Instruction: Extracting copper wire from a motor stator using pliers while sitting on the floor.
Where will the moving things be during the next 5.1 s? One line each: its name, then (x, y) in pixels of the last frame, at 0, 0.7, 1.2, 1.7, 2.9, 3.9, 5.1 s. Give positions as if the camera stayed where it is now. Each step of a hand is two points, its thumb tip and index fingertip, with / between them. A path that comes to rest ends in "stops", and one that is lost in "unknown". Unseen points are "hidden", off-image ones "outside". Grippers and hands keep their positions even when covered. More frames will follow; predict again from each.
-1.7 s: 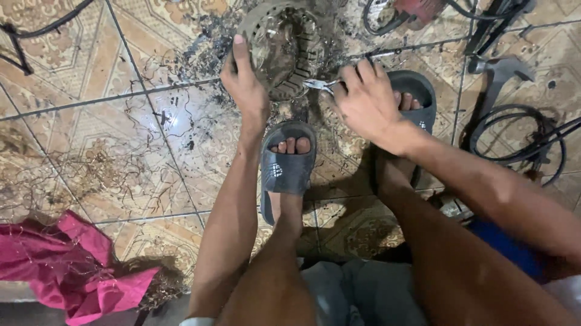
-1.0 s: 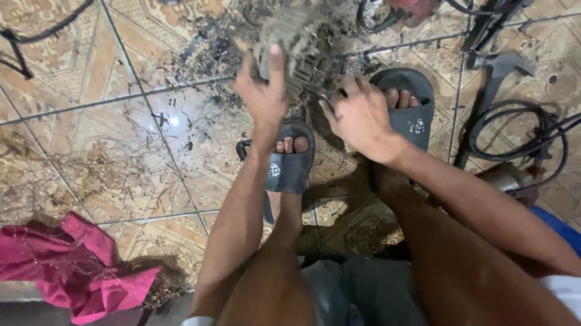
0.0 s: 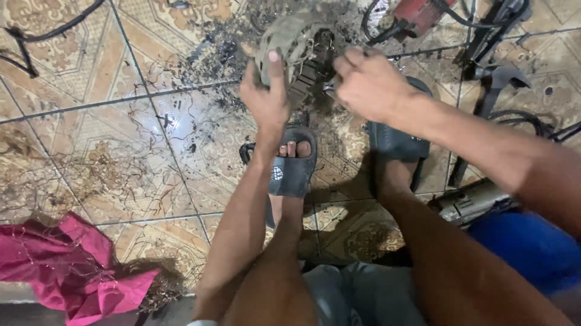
round metal motor stator: (296, 56) (306, 57) (307, 58) (304, 63) (301, 70) (309, 77) (323, 83)
dark-handled pliers: (332, 88) (339, 108) (327, 85) (326, 90) (318, 101) (325, 113) (328, 121)
left hand: (275, 58)/(281, 62) (288, 65)/(283, 83) (293, 68)/(288, 81) (289, 72)/(283, 87) (307, 71)/(286, 88) (305, 67)/(291, 84) (334, 82)/(307, 93)
right hand: (345, 98)/(352, 93) (334, 96)/(338, 120) (316, 96)/(330, 107) (325, 108)/(339, 100) (310, 117)/(318, 116) (320, 106)/(323, 110) (317, 139)/(327, 136)

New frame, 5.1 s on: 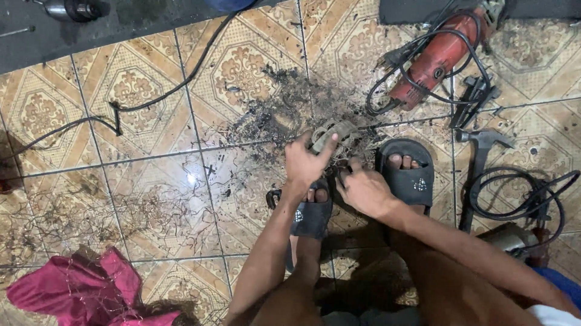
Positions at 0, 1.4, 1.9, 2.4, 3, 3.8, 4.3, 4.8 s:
dark-handled pliers: (342, 174) (363, 165) (354, 170) (349, 172) (345, 170) (343, 162) (350, 166) (346, 176)
left hand: (344, 142)/(324, 150) (309, 125)/(297, 125) (320, 123)/(303, 132) (338, 130)/(321, 142) (336, 132)/(314, 137) (330, 135)/(316, 145) (337, 138)/(319, 151) (320, 140)/(307, 158)
right hand: (333, 188)/(341, 186) (366, 169)/(372, 160) (349, 179)/(357, 173) (344, 181)/(356, 173) (340, 177)/(352, 172) (336, 169)/(354, 180) (347, 155)/(346, 169) (340, 162)/(349, 165)

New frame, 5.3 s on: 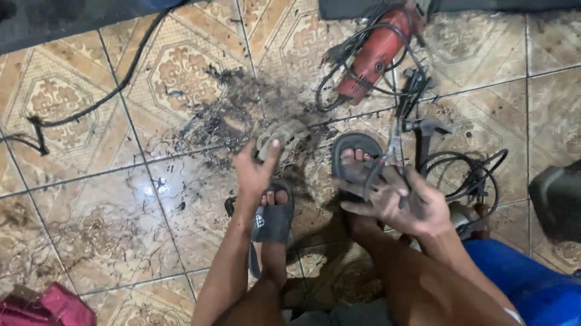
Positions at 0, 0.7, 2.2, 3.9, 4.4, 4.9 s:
dark-handled pliers: (390, 158) (431, 149) (419, 150) (415, 151) (413, 176) (407, 175)
left hand: (281, 146)/(267, 160) (275, 144)/(264, 158) (361, 182)/(363, 160) (367, 201)/(356, 152) (382, 199)/(366, 158) (364, 185)/(359, 160)
right hand: (405, 166)/(400, 187) (446, 163)/(437, 187) (444, 185)/(448, 198) (436, 175)/(436, 198) (430, 178)/(435, 210) (426, 177)/(427, 215)

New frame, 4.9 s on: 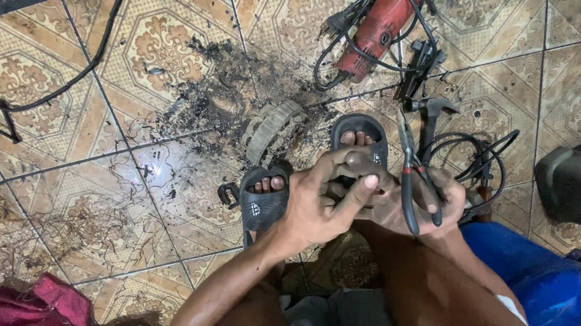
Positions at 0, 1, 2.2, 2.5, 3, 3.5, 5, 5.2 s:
round metal motor stator: (274, 131) (274, 131) (274, 131) (277, 116) (256, 119) (266, 120) stops
dark-handled pliers: (412, 166) (411, 142) (343, 165) (315, 173) (297, 162) (288, 149) (280, 148) (286, 138)
left hand: (367, 182)/(361, 153) (370, 190)/(355, 152) (304, 132)/(258, 104) (286, 131)/(253, 108) (224, 119)/(226, 105) (246, 107)/(250, 121) (257, 107)/(249, 129) (256, 111)/(244, 135)
right hand: (432, 169)/(433, 210) (390, 172)/(379, 199) (347, 185)/(343, 187) (319, 185)/(321, 183) (304, 154)/(297, 158) (297, 138)/(289, 148) (281, 161)/(287, 153) (286, 125)/(282, 136)

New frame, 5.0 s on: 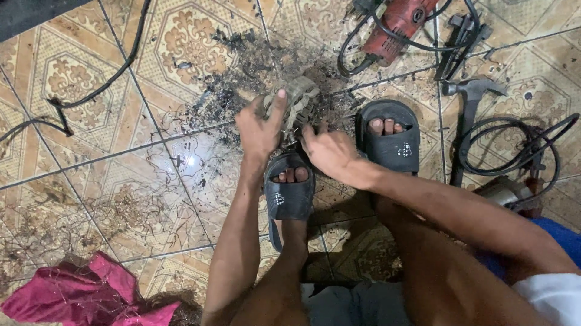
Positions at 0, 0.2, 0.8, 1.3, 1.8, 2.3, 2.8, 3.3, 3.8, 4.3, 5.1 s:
round metal motor stator: (292, 107) (292, 106) (282, 114) (282, 121) (286, 115) (303, 93) (299, 83) (293, 90) (288, 88) (287, 89) (273, 93)
dark-handled pliers: (304, 136) (309, 126) (302, 138) (324, 150) (328, 158) (330, 151) (332, 142) (325, 139) (322, 130) (314, 122) (326, 124)
left hand: (279, 94)/(273, 118) (280, 99)/(268, 124) (263, 109)/(264, 132) (250, 120)/(252, 131) (303, 84)/(275, 77) (292, 101)/(280, 94) (286, 52)/(281, 78) (288, 79)/(268, 68) (288, 69)/(270, 70) (295, 58)/(277, 75) (258, 61)/(259, 77)
right hand: (305, 150)/(311, 141) (310, 112)/(306, 124) (303, 122)/(306, 139) (326, 143)/(323, 152) (328, 147)/(325, 155) (334, 145)/(332, 143) (336, 140)/(325, 141) (328, 131)/(314, 139) (326, 126)/(319, 123) (318, 115)/(324, 125) (335, 125)/(322, 124)

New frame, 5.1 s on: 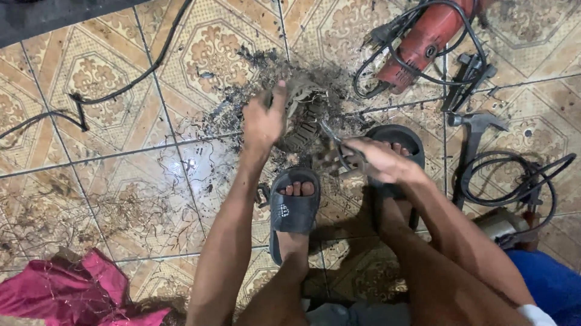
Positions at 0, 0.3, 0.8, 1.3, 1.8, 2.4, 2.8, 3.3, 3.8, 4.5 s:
round metal motor stator: (298, 113) (301, 114) (317, 109) (318, 110) (293, 122) (290, 132) (297, 146) (316, 142) stops
dark-handled pliers: (340, 145) (334, 139) (318, 152) (325, 147) (315, 137) (309, 142) (350, 186) (386, 184) stops
left hand: (285, 82)/(281, 96) (287, 86)/(277, 92) (314, 88)/(301, 104) (324, 74)/(314, 96) (264, 106)/(264, 124) (278, 106)/(279, 106) (324, 178)/(305, 165) (335, 183)/(321, 171) (335, 185)/(320, 177) (337, 177)/(323, 175)
right hand: (348, 147)/(335, 144) (338, 138)/(328, 144) (312, 158)/(323, 169) (317, 145)/(327, 159) (323, 127)/(318, 137) (307, 150)/(310, 158) (354, 182)/(353, 192) (399, 186)/(392, 195) (399, 183)/(396, 203) (400, 182)/(398, 190)

